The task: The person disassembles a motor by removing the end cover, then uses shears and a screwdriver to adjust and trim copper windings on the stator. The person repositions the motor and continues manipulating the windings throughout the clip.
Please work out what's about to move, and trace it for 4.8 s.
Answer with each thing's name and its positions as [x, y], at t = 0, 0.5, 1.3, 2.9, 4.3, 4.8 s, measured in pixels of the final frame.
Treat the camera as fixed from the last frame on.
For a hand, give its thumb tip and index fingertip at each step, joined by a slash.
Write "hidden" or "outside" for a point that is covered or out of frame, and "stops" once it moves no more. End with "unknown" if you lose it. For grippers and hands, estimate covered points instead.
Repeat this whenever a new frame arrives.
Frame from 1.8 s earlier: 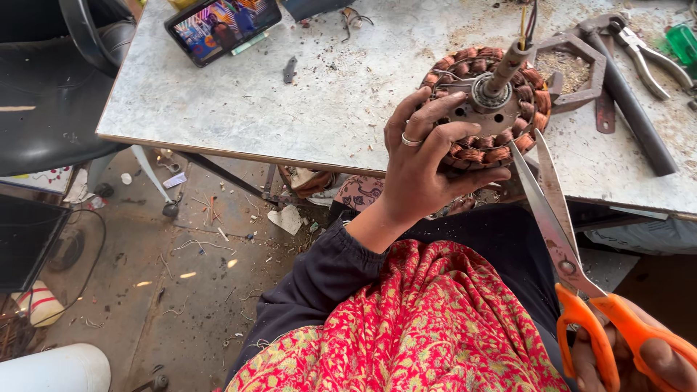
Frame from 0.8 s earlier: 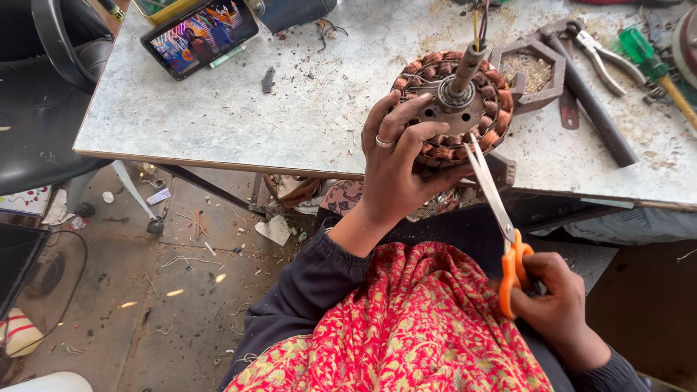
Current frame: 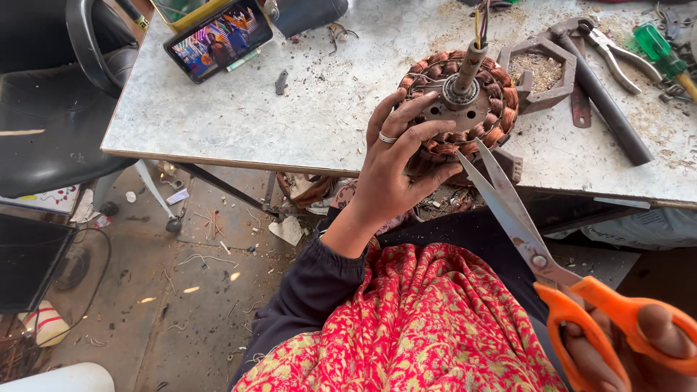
motor stator with copper windings and shaft: [457, 106] [457, 107] [433, 106] [461, 105] [453, 102] [456, 99]
orange-handled shears: [553, 274] [515, 278] [579, 103] [571, 106] stops
small green-handled screwdriver: hidden hidden outside hidden [491, 208] [477, 207]
left hand: [458, 169]/[449, 129] [458, 170]/[447, 129] [449, 167]/[444, 134] [473, 165]/[459, 134] [463, 164]/[450, 131] [462, 163]/[452, 130]
right hand: [650, 319]/[556, 298] [554, 329]/[529, 306] [565, 142]/[589, 120] unknown

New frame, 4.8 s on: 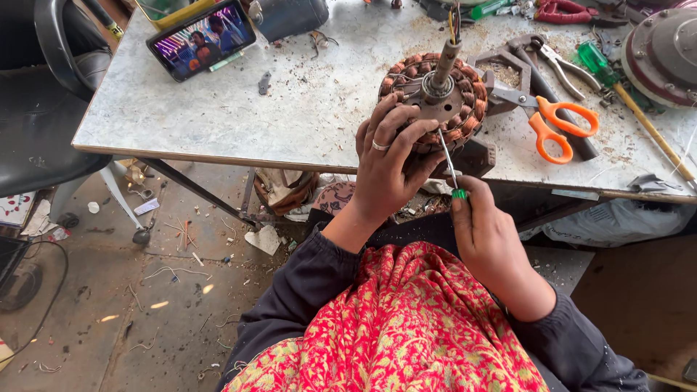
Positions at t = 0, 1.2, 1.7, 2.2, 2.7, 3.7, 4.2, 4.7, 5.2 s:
small green-handled screwdriver: [457, 189] [459, 188] [478, 171] [524, 148] [521, 143] [521, 160] [466, 181] [487, 166] [495, 146]
left hand: [441, 156]/[432, 123] [444, 157]/[431, 123] [445, 142]/[434, 123] [441, 125]/[433, 126] [457, 140]/[439, 134] [269, 104]/[247, 92] [405, 135]/[405, 118] [427, 129]/[429, 115] [416, 131]/[426, 111]
right hand: [455, 204]/[460, 185] [457, 194]/[462, 177] [475, 175]/[481, 160] [521, 165]/[512, 146] [527, 162]/[510, 139] [516, 173]/[510, 153] [468, 189]/[466, 173] [487, 169]/[485, 155] [514, 160]/[489, 137]

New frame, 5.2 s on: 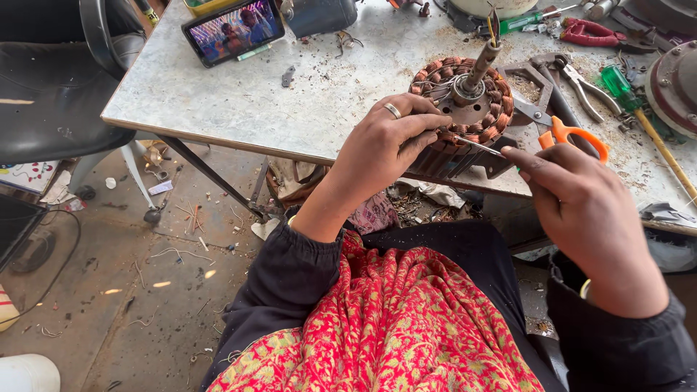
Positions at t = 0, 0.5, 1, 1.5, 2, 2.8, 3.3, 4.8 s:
small green-handled screwdriver: [512, 159] [495, 164] [507, 153] [526, 192] [536, 199] [524, 202] [519, 201] [536, 162]
left hand: [433, 136]/[445, 118] [436, 140]/[444, 118] [443, 148]/[445, 113] [446, 147]/[444, 136] [445, 149]/[447, 135] [443, 193]/[422, 181] [427, 138]/[439, 89] [478, 164]/[453, 108]
right hand: [528, 177]/[506, 151] [503, 175]/[490, 149] [522, 173]/[502, 149] [528, 204]/[527, 185] [535, 209]/[537, 190] [523, 211]/[527, 190] [520, 209]/[520, 189] [556, 183]/[534, 158]

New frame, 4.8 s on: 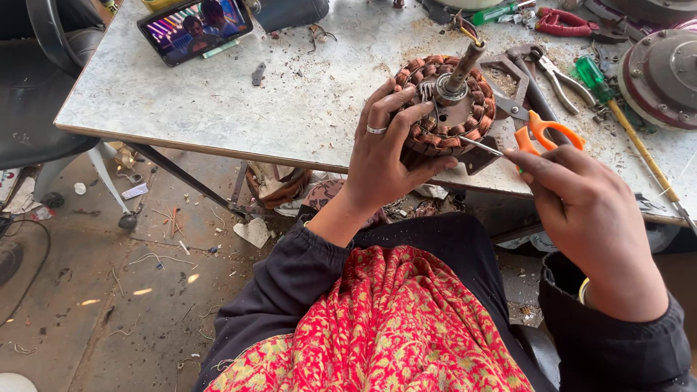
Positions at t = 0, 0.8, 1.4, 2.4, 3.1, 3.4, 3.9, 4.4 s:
small green-handled screwdriver: [514, 161] [498, 180] [490, 181] [475, 177] [461, 182] [515, 184] [499, 201] [501, 203]
left hand: [456, 164]/[429, 107] [455, 162]/[429, 106] [453, 164]/[428, 110] [458, 164]/[433, 107] [448, 149]/[443, 136] [443, 144]/[440, 137] [437, 126]/[437, 111] [425, 148]/[429, 136]
right hand: [534, 182]/[512, 157] [504, 195]/[494, 166] [493, 201]/[489, 173] [473, 200]/[476, 158] [462, 191]/[466, 160] [503, 193]/[523, 162] [490, 206]/[502, 183] [491, 207]/[503, 182]

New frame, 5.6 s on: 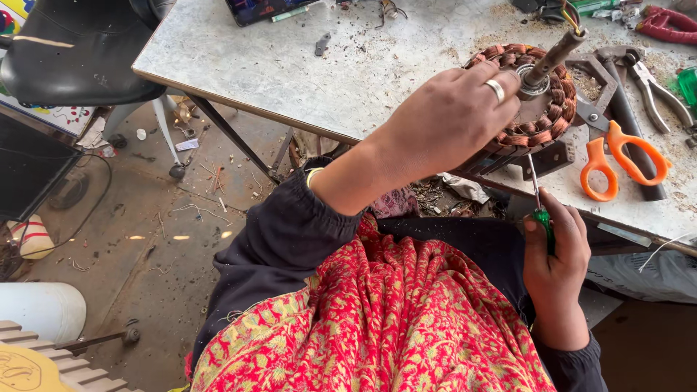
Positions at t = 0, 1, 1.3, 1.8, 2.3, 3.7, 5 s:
small green-handled screwdriver: [539, 213] [544, 190] [559, 168] [589, 159] [545, 180] [528, 219] [543, 207]
left hand: [493, 115]/[504, 97] [499, 117]/[492, 104] [501, 118]/[492, 106] [501, 119]/[495, 109] [502, 121]/[494, 111] [461, 138]/[464, 135] [474, 105]/[477, 91]
right hand: [531, 218]/[543, 195] [542, 208]/[543, 174] [566, 194]/[546, 154] [603, 177]/[572, 152] [555, 204]/[517, 173] [526, 233]/[526, 202] [535, 218]/[543, 189]

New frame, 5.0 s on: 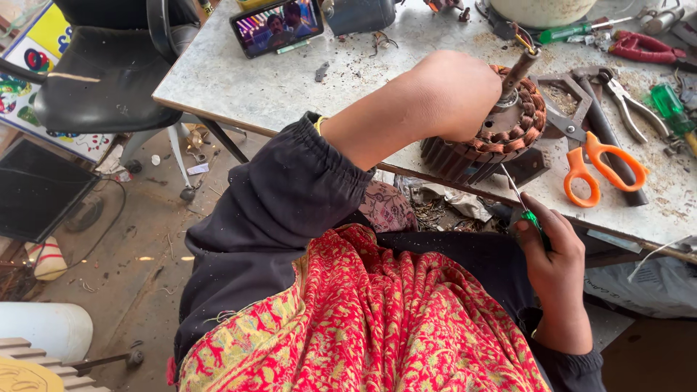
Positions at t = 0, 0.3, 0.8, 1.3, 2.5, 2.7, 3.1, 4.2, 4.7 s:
small green-handled screwdriver: [527, 213] [523, 213] [518, 214] [515, 214] [556, 218] [548, 196] [521, 189] [566, 174] [558, 185]
left hand: [458, 118]/[461, 106] [465, 129]/[462, 110] [478, 127]/[485, 107] [449, 77]/[454, 67] [506, 154]/[462, 99] [500, 162]/[483, 107] [483, 163]/[488, 116] [483, 165]/[486, 118] [485, 176]/[490, 122]
right hand: [520, 224]/[527, 197] [521, 225]/[525, 198] [512, 224]/[518, 198] [512, 224]/[517, 199] [550, 227]/[557, 200] [546, 212]/[545, 180] [530, 211]/[518, 180] [564, 193]/[555, 162] [557, 204]/[548, 171]

